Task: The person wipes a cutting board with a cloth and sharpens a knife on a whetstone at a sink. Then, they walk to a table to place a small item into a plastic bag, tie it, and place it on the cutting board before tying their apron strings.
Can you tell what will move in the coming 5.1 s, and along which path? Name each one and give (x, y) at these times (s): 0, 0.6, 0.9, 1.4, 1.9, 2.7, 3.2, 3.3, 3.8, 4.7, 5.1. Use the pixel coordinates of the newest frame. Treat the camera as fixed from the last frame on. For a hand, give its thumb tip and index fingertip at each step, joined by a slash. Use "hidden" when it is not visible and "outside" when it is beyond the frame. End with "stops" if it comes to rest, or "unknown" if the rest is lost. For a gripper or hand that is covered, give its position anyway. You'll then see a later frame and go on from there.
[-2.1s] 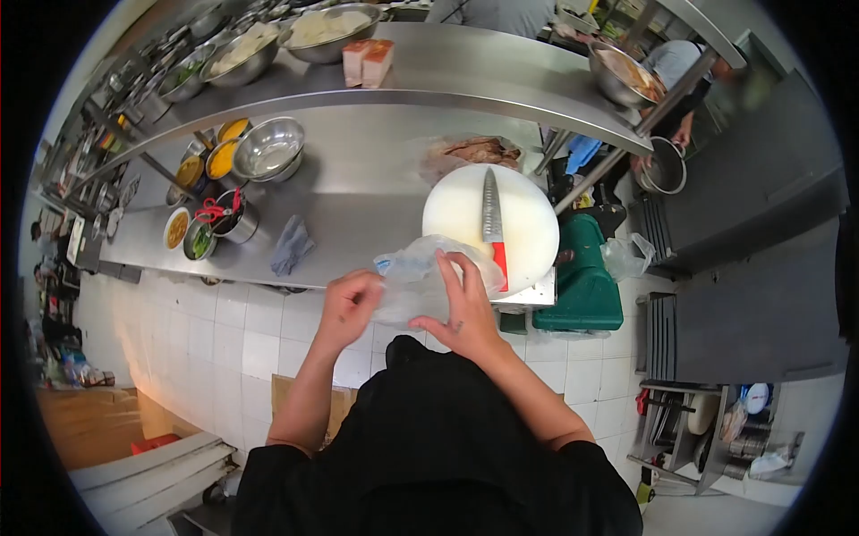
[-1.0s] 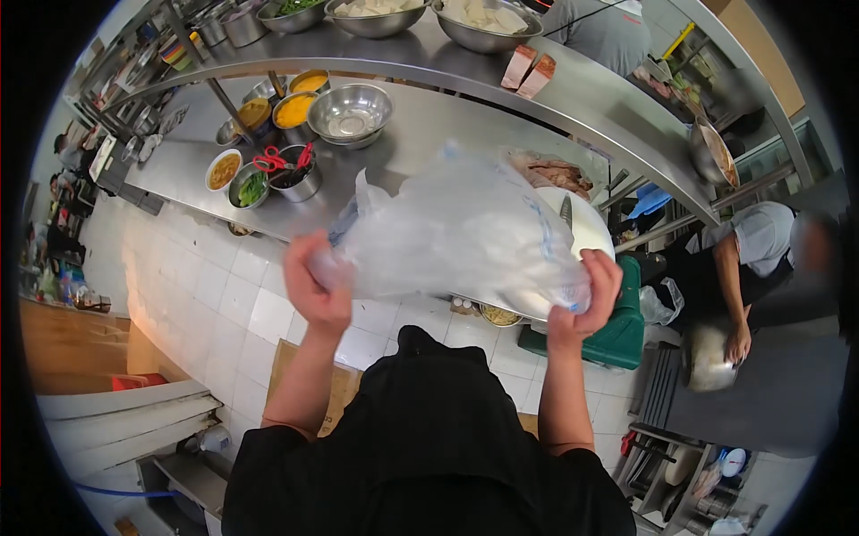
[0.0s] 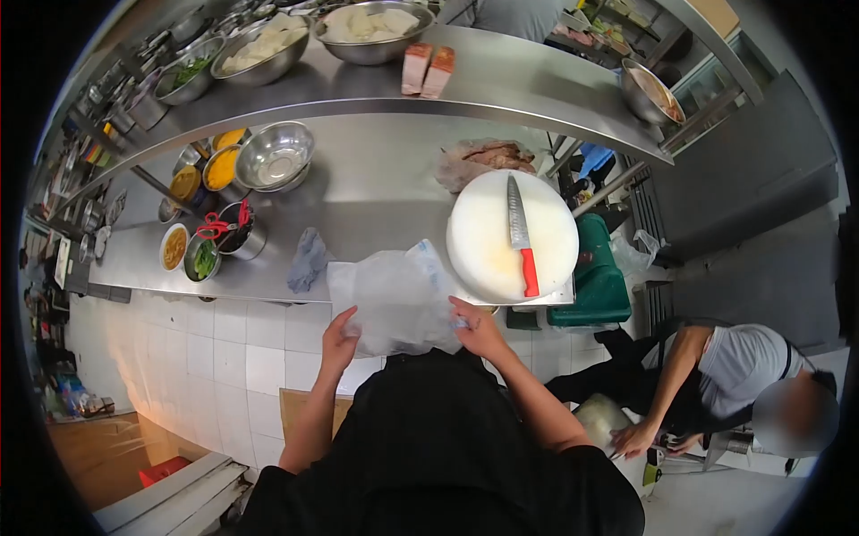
clear plastic bag: (397, 300) (488, 286) (543, 284) (543, 263) (543, 274) (621, 237) (662, 248) (655, 235) (647, 203) (694, 144) (660, 123)
steel bowl of meat: (652, 92) (652, 92) (652, 92) (652, 92) (652, 92) (652, 92) (652, 92) (652, 92) (652, 92) (648, 95) (634, 80)
left hand: (360, 332)/(356, 304) (491, 333)/(476, 240) (545, 332)/(538, 279) (504, 281)/(502, 270) (545, 286)/(532, 281) (595, 235)/(590, 216) (647, 261)/(642, 227) (637, 235)/(643, 219) (657, 212)/(654, 163) (648, 105)/(645, 88) (638, 94)/(633, 79)
right hand: (453, 332)/(449, 312) (516, 299)/(511, 295) (551, 259)/(542, 258) (579, 260)/(575, 243) (544, 291)/(539, 264) (672, 218)/(651, 225) (705, 234)/(688, 214) (694, 240)/(685, 221) (634, 237)/(663, 208) (696, 156)/(699, 147) (672, 135)/(671, 124)

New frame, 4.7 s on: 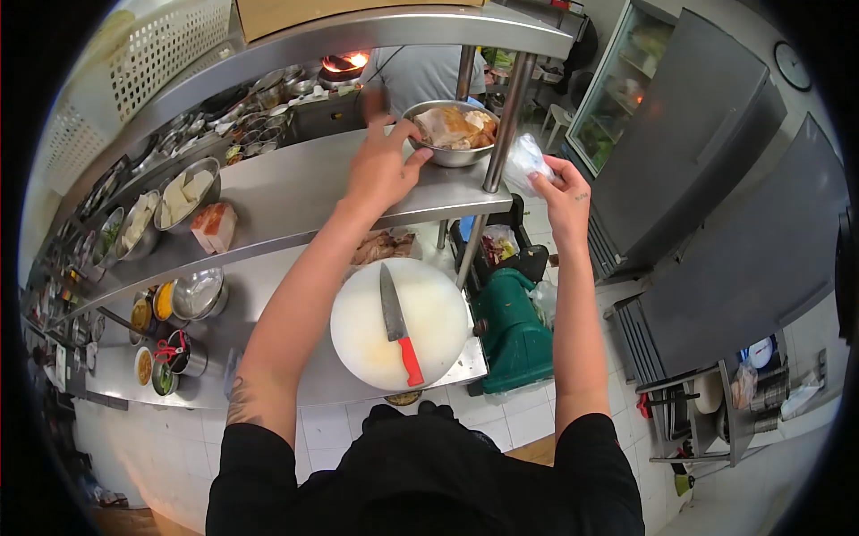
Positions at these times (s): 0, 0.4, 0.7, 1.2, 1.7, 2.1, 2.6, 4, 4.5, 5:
clear plastic bag: (525, 162) (477, 159) stops
steel bowl of meat: (452, 133) (432, 124) (447, 127) (438, 125) (438, 125) hidden hidden hidden hidden hidden
left hand: (426, 154)/(414, 136) (414, 147)/(400, 134) (425, 148)/(410, 136) (357, 322)/(358, 285) (372, 439)/(386, 439) (385, 488)/(389, 487) (383, 492)/(385, 497) (335, 495)/(335, 497) stops
right hand: (534, 175)/(539, 160) (499, 164)/(494, 152) (496, 163)/(492, 148) (543, 286)/(528, 278) (473, 414)/(470, 420) (496, 466)/(493, 468) (471, 510)/(468, 518) (449, 477)/(444, 482) (424, 490)/(421, 484) (404, 474)/(408, 476)

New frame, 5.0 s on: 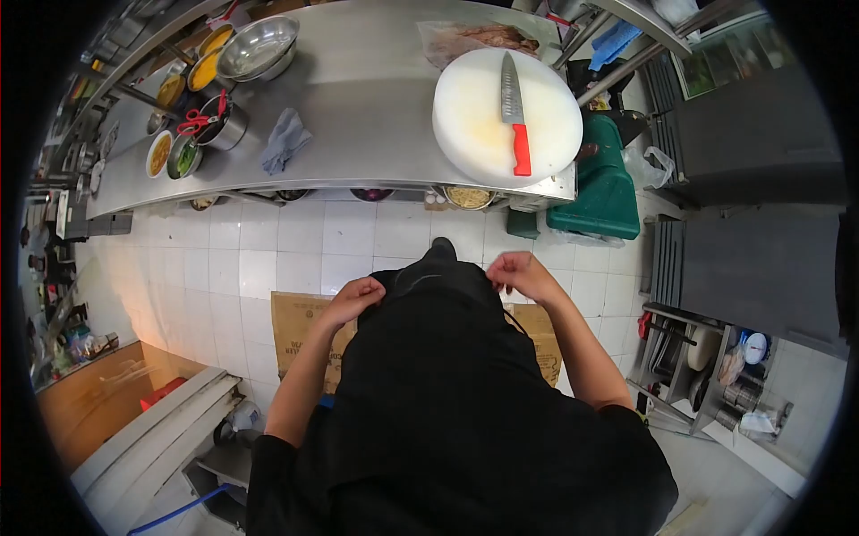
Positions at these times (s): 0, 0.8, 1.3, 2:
left hand: (382, 293)/(383, 295) (383, 285)/(387, 278) (390, 300)/(391, 292) (395, 280)/(401, 282)
right hand: (488, 274)/(491, 277) (445, 242)/(443, 241) (433, 254)/(429, 258) (434, 235)/(427, 245)

